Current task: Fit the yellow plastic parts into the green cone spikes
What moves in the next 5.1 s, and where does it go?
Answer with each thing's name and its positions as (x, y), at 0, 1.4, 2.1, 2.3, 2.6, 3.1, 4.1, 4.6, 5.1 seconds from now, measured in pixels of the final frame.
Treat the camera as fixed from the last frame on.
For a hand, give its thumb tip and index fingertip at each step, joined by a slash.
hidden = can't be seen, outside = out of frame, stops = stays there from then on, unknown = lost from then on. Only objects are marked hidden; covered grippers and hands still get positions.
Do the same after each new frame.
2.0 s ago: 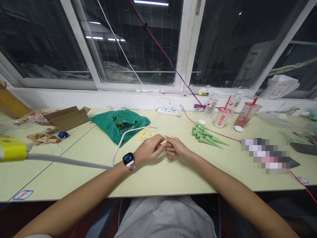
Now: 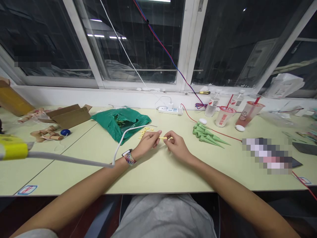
small yellow plastic part: (163, 138) (161, 146) (159, 140) hidden hidden hidden hidden hidden hidden
left hand: (161, 132)/(157, 144) (148, 130)/(144, 138) (142, 135)/(139, 140) (141, 135)/(138, 139) (141, 135)/(137, 140) (143, 138)/(137, 143) stops
right hand: (164, 139)/(166, 140) (162, 147)/(161, 148) (161, 141)/(159, 140) (159, 139)/(158, 140) (157, 137)/(156, 139) (174, 130)/(172, 131) (173, 139)/(172, 139) (173, 138)/(171, 139) (168, 138)/(167, 139)

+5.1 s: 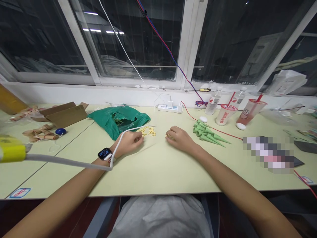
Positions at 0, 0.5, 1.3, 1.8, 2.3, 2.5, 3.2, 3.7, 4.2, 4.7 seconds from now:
small yellow plastic part: (167, 136) (161, 138) (164, 136) (165, 136) (164, 139) (164, 138) (164, 136) (165, 138) (164, 138) (160, 143)
left hand: (143, 138)/(138, 143) (160, 141)/(158, 138) (162, 137)/(163, 138) (163, 136)/(160, 144) (164, 135)/(161, 144) (164, 135)/(161, 143) (165, 137)/(162, 143) (167, 134)/(163, 143) (167, 134)/(162, 141) (164, 141)/(155, 142)
right hand: (168, 137)/(167, 138) (160, 134)/(163, 137) (163, 131)/(164, 139) (163, 135)/(165, 143) (164, 134)/(161, 144) (165, 133)/(165, 142) (164, 131)/(166, 142) (164, 130)/(164, 143) unknown

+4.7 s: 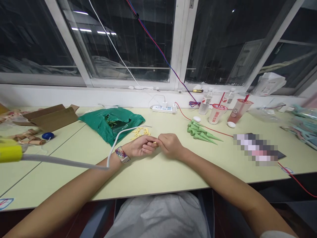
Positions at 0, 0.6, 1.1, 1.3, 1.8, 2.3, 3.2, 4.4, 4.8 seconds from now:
small yellow plastic part: (155, 143) (160, 138) (160, 139) (160, 140) (159, 136) (159, 137) (158, 134) (157, 133) (158, 137)
left hand: (159, 142)/(150, 143) (161, 138)/(159, 142) (162, 137)/(158, 143) (162, 136)/(156, 143) (161, 134)/(154, 144) (160, 135)/(156, 143) (158, 133)/(156, 133) (156, 128)/(150, 140) (145, 134)/(139, 140)
right hand: (157, 140)/(160, 146) (159, 131)/(165, 141) (160, 132)/(160, 145) (160, 134)/(161, 144) (160, 135)/(161, 143) (160, 134)/(160, 143) (158, 133)/(161, 135) (159, 133)/(160, 134) (158, 138)/(158, 138)

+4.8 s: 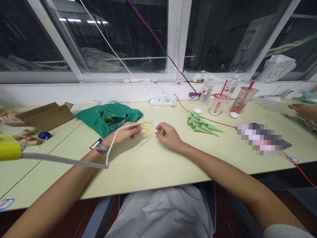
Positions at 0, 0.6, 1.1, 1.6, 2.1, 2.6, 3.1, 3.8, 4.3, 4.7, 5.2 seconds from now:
small yellow plastic part: hidden (171, 132) (171, 132) (170, 132) (168, 132) (161, 134) (160, 133) (160, 135) (158, 133) (158, 134) (162, 134)
left hand: (143, 129)/(137, 135) (132, 136)/(128, 141) (130, 137)/(125, 139) (129, 134)/(128, 136) (154, 141)/(155, 144) (162, 136)/(160, 135) (159, 135)/(159, 136) (160, 134)/(158, 142) (160, 130)/(156, 140) (161, 133)/(151, 137) (161, 136)/(159, 136)
right hand: (157, 132)/(156, 132) (149, 133)/(149, 132) (150, 132)/(149, 133) (166, 128)/(164, 130) (171, 134)/(171, 133) (163, 133)/(163, 132) (159, 130)/(162, 138) (160, 132)/(165, 139) (159, 128)/(163, 137) (159, 131)/(165, 138) (158, 127)/(168, 135)

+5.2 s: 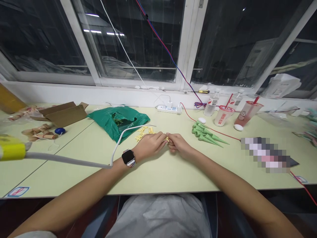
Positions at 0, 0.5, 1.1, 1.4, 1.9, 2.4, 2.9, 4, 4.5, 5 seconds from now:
small yellow plastic part: (167, 139) (167, 140) (163, 139) (165, 137) (164, 136) (163, 134) (157, 144) hidden hidden hidden
small yellow plastic part: hidden hidden hidden hidden hidden hidden (173, 136) (173, 136) (169, 135) (166, 134)
left hand: (166, 142)/(165, 142) (168, 142)/(164, 143) (167, 134)/(158, 145) (165, 134)/(162, 136) (163, 131)/(160, 139) (160, 128)/(154, 140) (139, 141)/(137, 143) (136, 139)/(135, 140) (156, 142)/(158, 143) (165, 136)/(166, 137)
right hand: (165, 132)/(174, 141) (164, 135)/(172, 142) (166, 140)/(164, 143) (167, 139)/(165, 140) (166, 138)/(165, 138) (167, 137)/(166, 136) (160, 144)/(158, 144) (174, 128)/(177, 136) (173, 136)/(171, 137) (167, 130)/(170, 137)

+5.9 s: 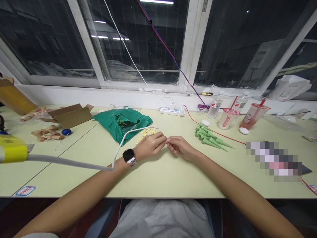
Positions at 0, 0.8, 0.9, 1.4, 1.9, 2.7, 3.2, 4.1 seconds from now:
left hand: (165, 142)/(166, 145) (167, 136)/(165, 143) (167, 136)/(165, 143) (167, 139)/(161, 145) (165, 139)/(164, 143) (166, 137)/(159, 146) (164, 136)/(162, 140) (162, 135)/(156, 143)

